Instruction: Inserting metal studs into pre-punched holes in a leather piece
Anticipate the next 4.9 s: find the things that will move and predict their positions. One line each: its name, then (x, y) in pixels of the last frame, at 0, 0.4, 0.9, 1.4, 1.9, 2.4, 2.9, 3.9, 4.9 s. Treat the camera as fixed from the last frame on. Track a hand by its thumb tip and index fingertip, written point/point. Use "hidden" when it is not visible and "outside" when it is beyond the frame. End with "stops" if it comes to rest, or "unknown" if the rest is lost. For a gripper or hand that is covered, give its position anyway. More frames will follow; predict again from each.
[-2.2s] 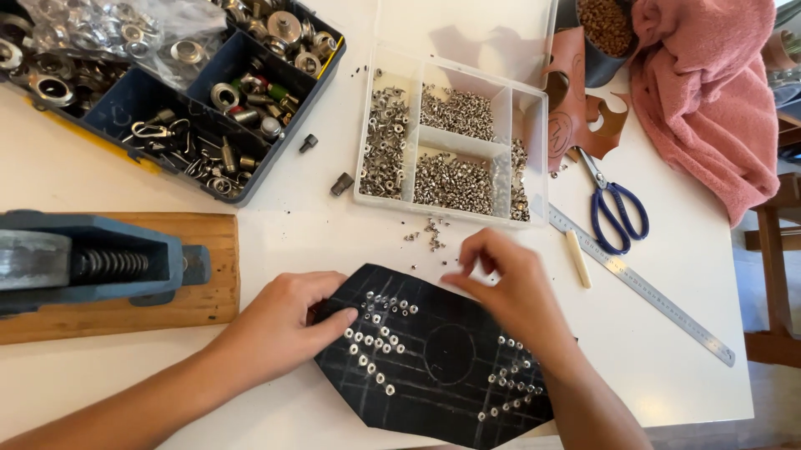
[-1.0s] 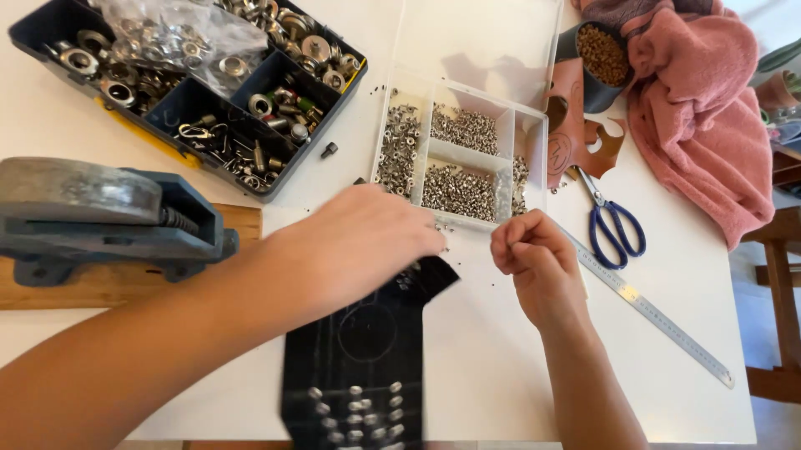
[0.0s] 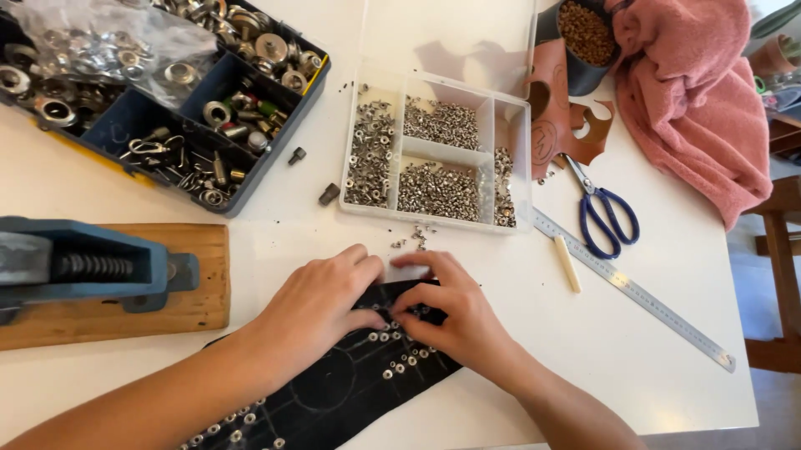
black studded leather piece: (324, 378) (347, 369) (347, 374) (346, 376) (335, 383) (335, 382) (319, 385) stops
left hand: (386, 328)/(371, 292) (378, 324)/(391, 288) (376, 320)/(378, 300) (383, 323)/(380, 300) (374, 318)/(367, 314) (372, 320)/(361, 306) (362, 311)/(358, 296) (365, 316)/(365, 306) (365, 319)/(369, 315)
right hand: (399, 312)/(396, 313) (402, 304)/(402, 304) (401, 306)/(400, 303) (400, 307)/(398, 302) (391, 311)/(407, 317) (388, 314)/(408, 297) (409, 247)/(404, 242) (381, 311)/(388, 306) (381, 311)/(417, 302)

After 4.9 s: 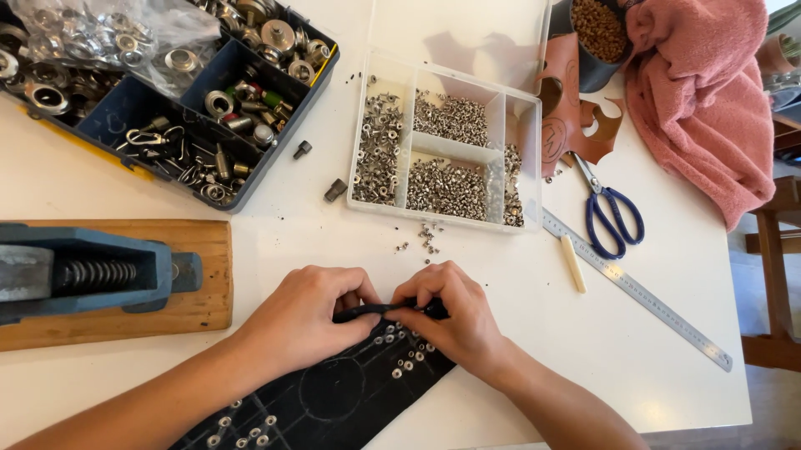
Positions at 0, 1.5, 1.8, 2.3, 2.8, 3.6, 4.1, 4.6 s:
black studded leather piece: (332, 385) (350, 393) (352, 394) (353, 395) (354, 397) (358, 405) (338, 413) (328, 421)
left hand: (372, 320)/(375, 315) (376, 300)/(380, 297) (376, 302)/(385, 294) (378, 305)/(390, 298) (380, 309)/(389, 299) (380, 322)/(396, 311) (375, 341)/(383, 323) (378, 334)/(385, 328)
right hand: (389, 312)/(427, 304) (413, 299)/(415, 277) (419, 298)/(412, 303) (398, 302)/(402, 299) (404, 299)/(411, 298) (400, 312)/(411, 285) (441, 254)/(437, 242) (426, 245)/(412, 242)

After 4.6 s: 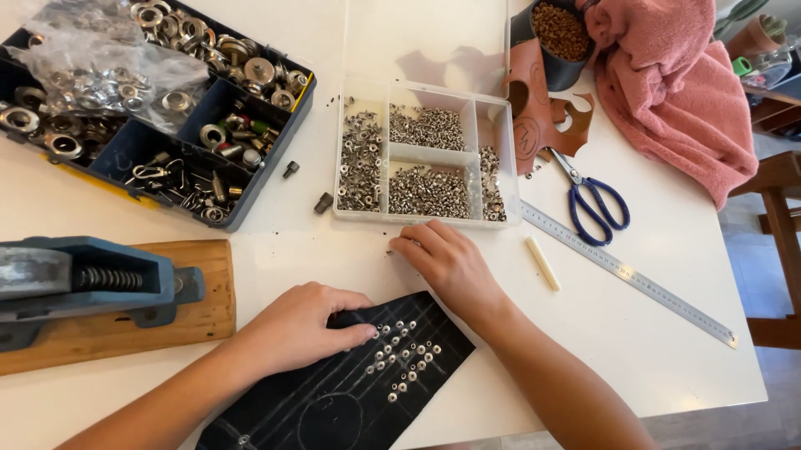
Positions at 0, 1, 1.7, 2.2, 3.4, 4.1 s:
black studded leather piece: (329, 418) (333, 410) (337, 412) (331, 415) (331, 417) (353, 361)
left hand: (370, 332)/(378, 327) (365, 315)/(373, 305) (367, 317)/(374, 315) (366, 319)/(378, 316) (365, 326)/(371, 317) (352, 269)/(361, 257)
right hand: (410, 246)/(395, 243) (381, 307)/(397, 297) (377, 311)/(374, 284) (374, 308)/(378, 296) (411, 240)/(414, 242) (490, 223)/(482, 213)

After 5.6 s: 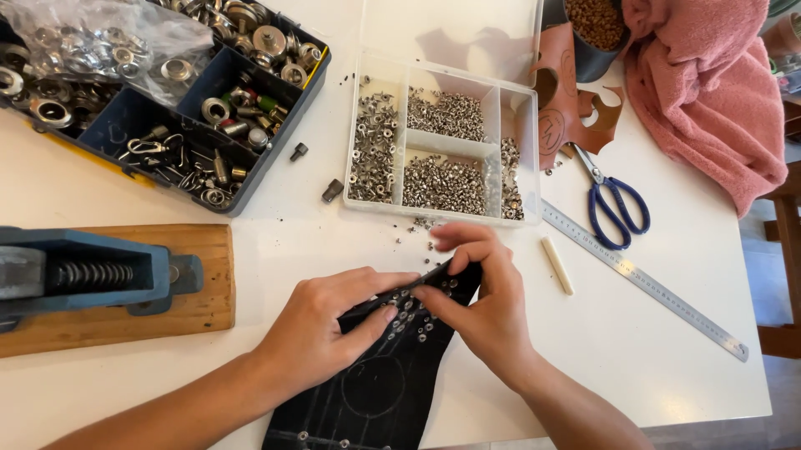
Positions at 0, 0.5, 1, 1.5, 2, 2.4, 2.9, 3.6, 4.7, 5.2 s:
black studded leather piece: (372, 382) (367, 394) (351, 394) (329, 362) (355, 305) (425, 370) (429, 366) (428, 371) (405, 369) (356, 338)
left hand: (395, 308)/(418, 275) (391, 310)/(415, 281) (369, 309)/(382, 273) (323, 261)/(322, 232) (309, 216)/(315, 188) (383, 308)/(375, 284) (387, 317)/(393, 303) (388, 325)/(387, 317) (367, 303)/(375, 290) (329, 278)/(329, 252)
right hand: (418, 288)/(457, 276) (417, 293)/(424, 280) (430, 271)/(428, 233) (433, 244)/(432, 238) (456, 246)/(458, 244) (494, 236)/(482, 240) (420, 297)/(418, 297) (405, 309)/(411, 301) (432, 247)/(433, 254) (457, 250)/(457, 254)

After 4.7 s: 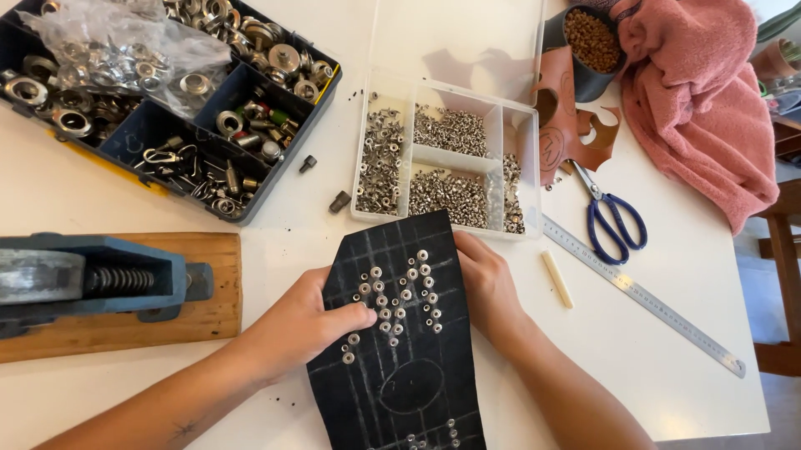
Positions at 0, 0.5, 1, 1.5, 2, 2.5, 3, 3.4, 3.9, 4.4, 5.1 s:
black studded leather piece: (409, 381) (361, 350) (364, 371) (359, 363) (385, 365) (388, 370) (389, 379) (388, 381) (386, 382) (333, 378) (343, 383)
left hand: (373, 315)/(380, 302) (337, 290)/(336, 264) (334, 315)/(333, 287) (320, 308)/(325, 251) (361, 291)/(371, 273) (381, 301)/(386, 284) (396, 321)/(403, 308) (394, 324)/(404, 310) (396, 330)/(404, 318) (324, 298)/(331, 272) (327, 315)/(330, 289)
right hand: (437, 261)/(437, 267) (461, 264)/(461, 268) (431, 263)/(432, 263) (447, 250)/(441, 255) (480, 259)/(476, 258) (500, 267)/(502, 256) (415, 307)/(415, 305) (413, 307)/(415, 304) (410, 310)/(436, 310) (446, 254)/(444, 244) (437, 255)/(438, 258)

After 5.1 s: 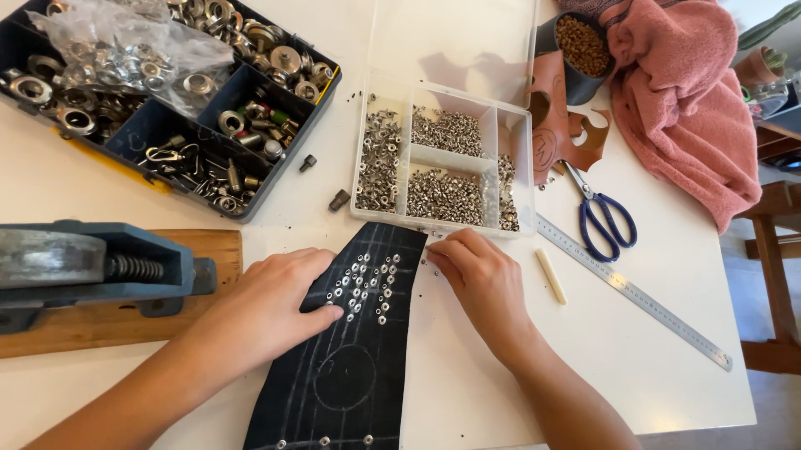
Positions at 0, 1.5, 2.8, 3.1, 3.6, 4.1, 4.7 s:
black studded leather piece: (344, 375) (375, 368) (368, 362) (374, 369) stops
left hand: (328, 308)/(331, 283) (388, 302)/(399, 284) (368, 288)/(370, 270) (380, 297)/(383, 279) (383, 300)/(394, 290) stops
right hand: (434, 250)/(436, 253) (416, 290)/(414, 286) (511, 389)/(513, 393) (448, 353)/(454, 353) (403, 295)/(405, 286) (398, 290)/(405, 284) (402, 288)/(429, 286)

